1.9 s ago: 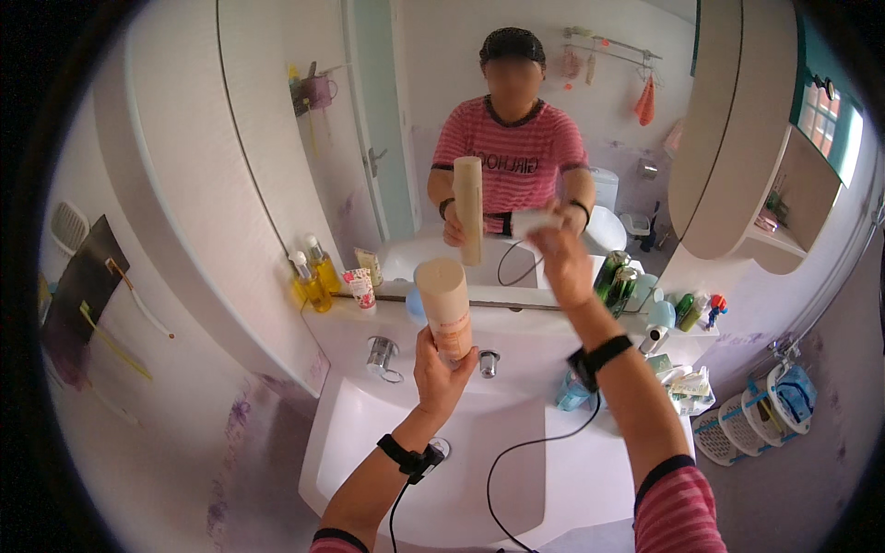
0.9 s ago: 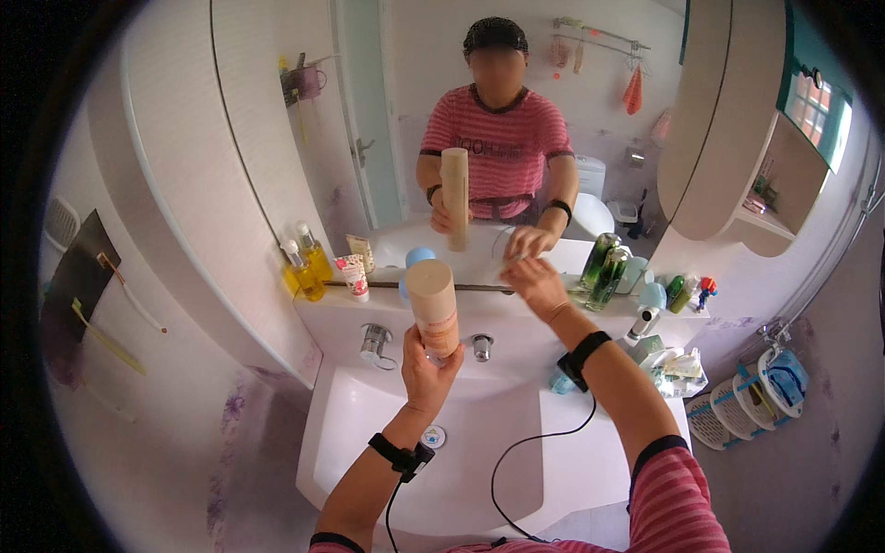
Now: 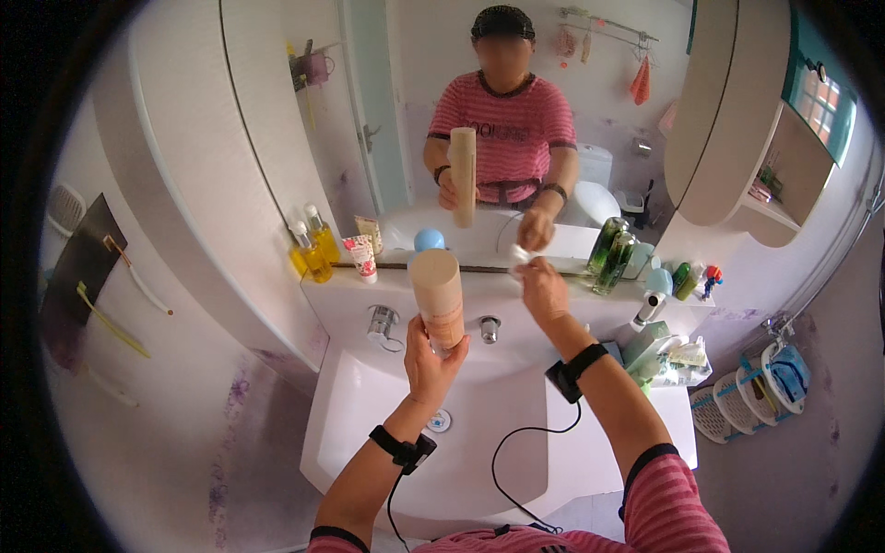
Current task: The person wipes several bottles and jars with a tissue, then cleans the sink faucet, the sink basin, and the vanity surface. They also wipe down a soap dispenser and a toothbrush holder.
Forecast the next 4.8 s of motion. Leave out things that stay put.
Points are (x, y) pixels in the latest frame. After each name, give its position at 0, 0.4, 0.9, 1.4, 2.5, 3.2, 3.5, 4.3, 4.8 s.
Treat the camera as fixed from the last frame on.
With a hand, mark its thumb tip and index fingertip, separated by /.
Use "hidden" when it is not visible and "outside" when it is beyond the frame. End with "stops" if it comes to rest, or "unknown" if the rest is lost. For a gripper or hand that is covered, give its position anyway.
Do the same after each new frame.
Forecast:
tall beige spray can: (440, 300) (447, 293) (495, 234) (501, 226) (515, 350) (481, 317) (481, 344) (478, 331) (439, 314)
white tissue: (520, 268) (515, 276) (568, 278) (570, 278) (538, 246) (469, 283) (491, 311) (518, 272) (466, 391)
left hand: (466, 339)/(431, 314) (470, 333)/(435, 307) (513, 276)/(483, 248) (516, 271)/(487, 244) (516, 408)/(510, 365) (490, 368)/(477, 339) (473, 395)/(485, 374) (487, 377)/(463, 337) (450, 352)/(433, 325)
right hand: (526, 276)/(517, 273) (526, 289)/(517, 280) (567, 295)/(568, 283) (573, 297)/(567, 283) (559, 265)/(542, 248) (472, 320)/(452, 296) (519, 332)/(500, 315) (476, 288)/(498, 260) (475, 414)/(471, 388)

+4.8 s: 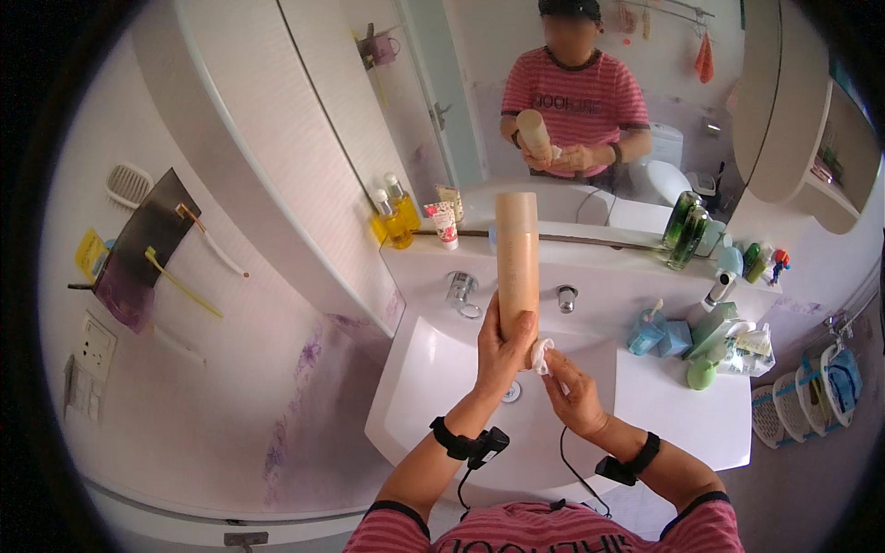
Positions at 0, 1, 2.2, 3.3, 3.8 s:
tall beige spray can: (519, 276) (498, 280) (520, 273) (559, 196) (565, 195)
white tissue: (541, 355) (546, 304) (545, 364) (600, 358) (598, 360)
left hand: (528, 313)/(512, 289) (519, 316)/(481, 293) (536, 310)/(500, 284) (568, 234)/(543, 210) (575, 247)/(548, 219)
right hand: (547, 380)/(545, 352) (551, 318)/(547, 299) (550, 372)/(543, 367) (605, 360)/(593, 359) (602, 363)/(592, 362)

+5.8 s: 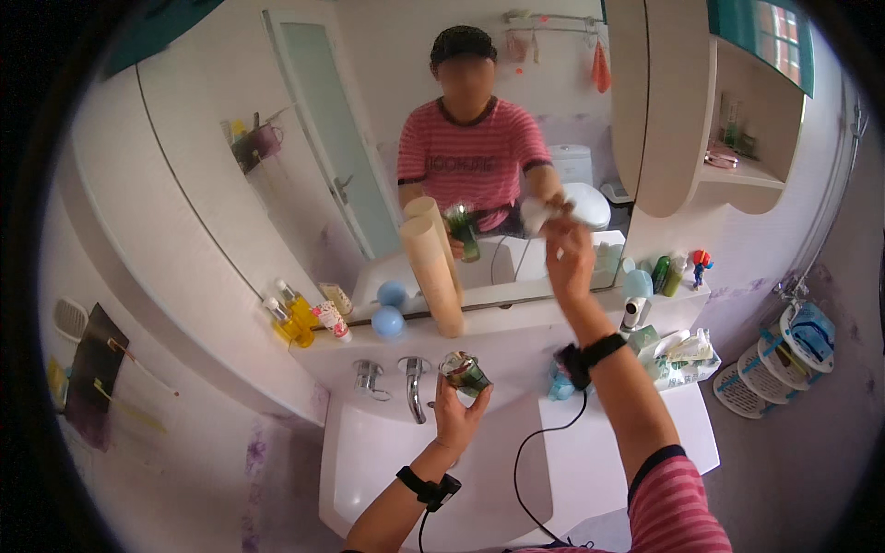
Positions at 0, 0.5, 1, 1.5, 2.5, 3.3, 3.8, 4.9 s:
white tissue: (548, 224) (604, 232) (597, 250) (538, 281) (591, 226) (588, 273) (579, 281) (561, 302)
green glass bottle: (466, 375) (471, 360) (466, 344) (462, 339) (446, 336) (491, 310) (506, 289) (511, 283)
left hand: (490, 387)/(469, 368) (493, 376)/(475, 362) (487, 367)/(472, 358) (481, 364)/(462, 356) (473, 356)/(459, 346) (511, 329)/(495, 320) (516, 308)/(497, 297) (524, 305)/(491, 286)
right hand: (561, 224)/(555, 217) (606, 248)/(607, 238) (601, 266)/(603, 255) (552, 291)/(554, 283) (590, 240)/(596, 230) (593, 288)/(595, 276) (587, 294)/(582, 286) (564, 320)/(556, 306)

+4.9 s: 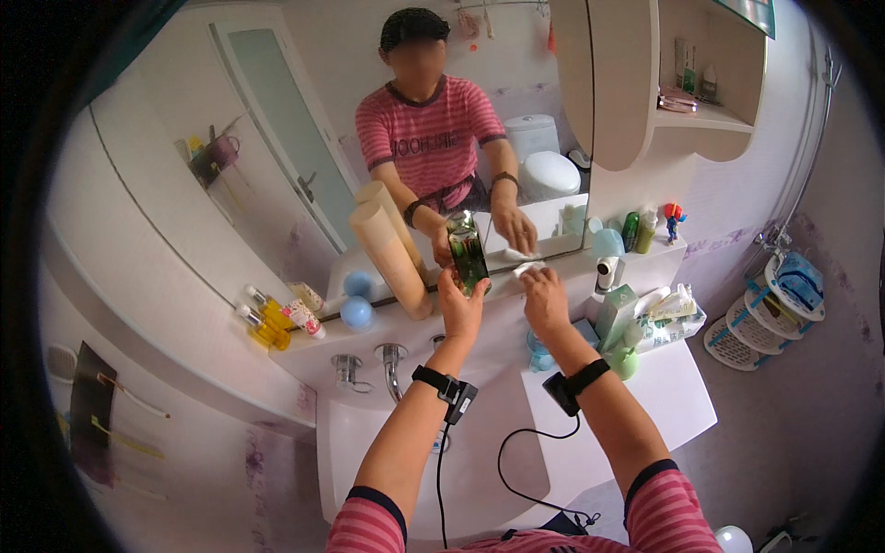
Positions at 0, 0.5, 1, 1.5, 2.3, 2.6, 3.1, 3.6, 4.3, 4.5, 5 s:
white tissue: (527, 272) (538, 296) (553, 308) (527, 295) (577, 249) (584, 254) (543, 266) (539, 272) (547, 245) (551, 182) (543, 260)
left hand: (488, 280)/(453, 265) (476, 325)/(456, 294) (454, 347)/(454, 312) (454, 345)/(452, 310) (459, 348)/(454, 310) (461, 345)/(456, 309) (455, 341)/(453, 308) (463, 341)/(458, 308) (461, 341)/(458, 309) (455, 341)/(451, 312) (461, 340)/(459, 309)
right hand: (532, 290)/(523, 276) (535, 306)/(538, 300) (552, 318)/(557, 302) (524, 310)/(523, 290) (564, 267)/(568, 269) (570, 273)/(571, 272) (531, 289)/(524, 275) (549, 278)/(540, 270) (544, 254)/(557, 238) (551, 192)/(561, 177) (548, 272)/(541, 260)

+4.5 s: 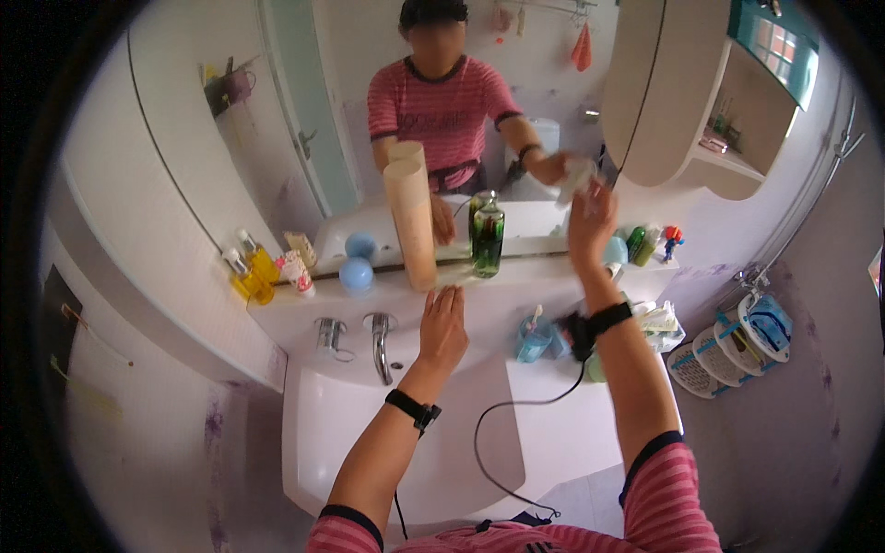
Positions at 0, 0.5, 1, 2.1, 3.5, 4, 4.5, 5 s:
white tissue: (582, 184) (553, 256) (492, 289) (446, 341) (596, 475) (522, 361) (571, 370) (500, 345)
left hand: (456, 319)/(457, 289) (462, 319)/(467, 288) (420, 350)/(418, 321) (399, 413)/(392, 394) (392, 430)/(394, 409) (389, 423)/(388, 402) (401, 422)/(400, 403) (381, 424)/(379, 405)
right hand: (580, 193)/(592, 182) (556, 268)/(551, 256) (493, 304)/(493, 284) (439, 350)/(438, 343) (591, 480)/(599, 457) (516, 380)/(512, 371) (570, 377)/(570, 367) (502, 350)/(500, 340)

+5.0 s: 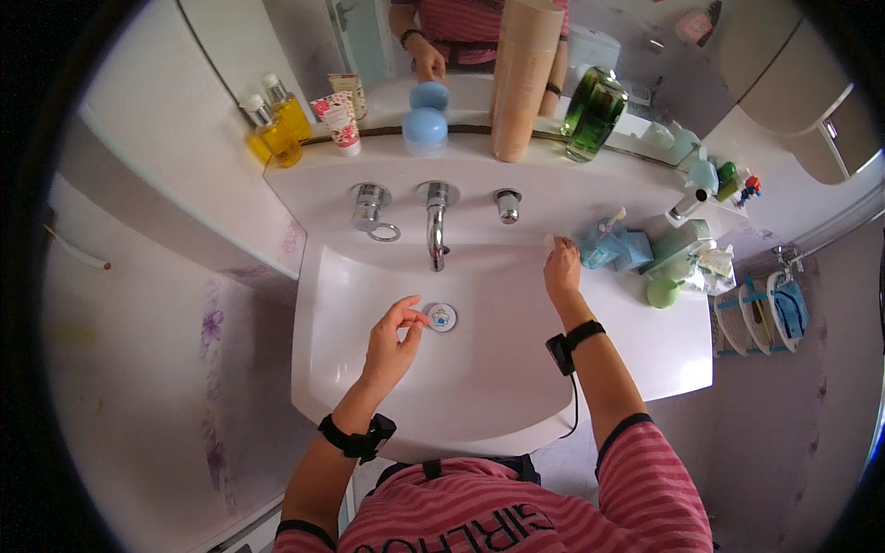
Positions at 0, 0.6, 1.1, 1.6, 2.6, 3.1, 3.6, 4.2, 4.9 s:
white tissue: (553, 243) (534, 227) (550, 226) (559, 217) (469, 189) (506, 174) (463, 188) (398, 176) (343, 170)
left hand: (419, 324)/(418, 299) (393, 329)/(389, 305) (404, 330)/(402, 306) (435, 320)/(435, 296) (400, 322)/(397, 298) (411, 310)/(410, 287) (378, 322)/(375, 298) (350, 326)/(346, 305) (325, 318)/(323, 297)
right hand: (556, 250)/(554, 239) (532, 242)/(540, 226) (540, 230)/(549, 223) (554, 219)/(559, 215) (476, 184)/(479, 186) (496, 178)/(507, 173) (466, 195)/(461, 184) (407, 190)/(401, 188) (351, 189)/(341, 184)

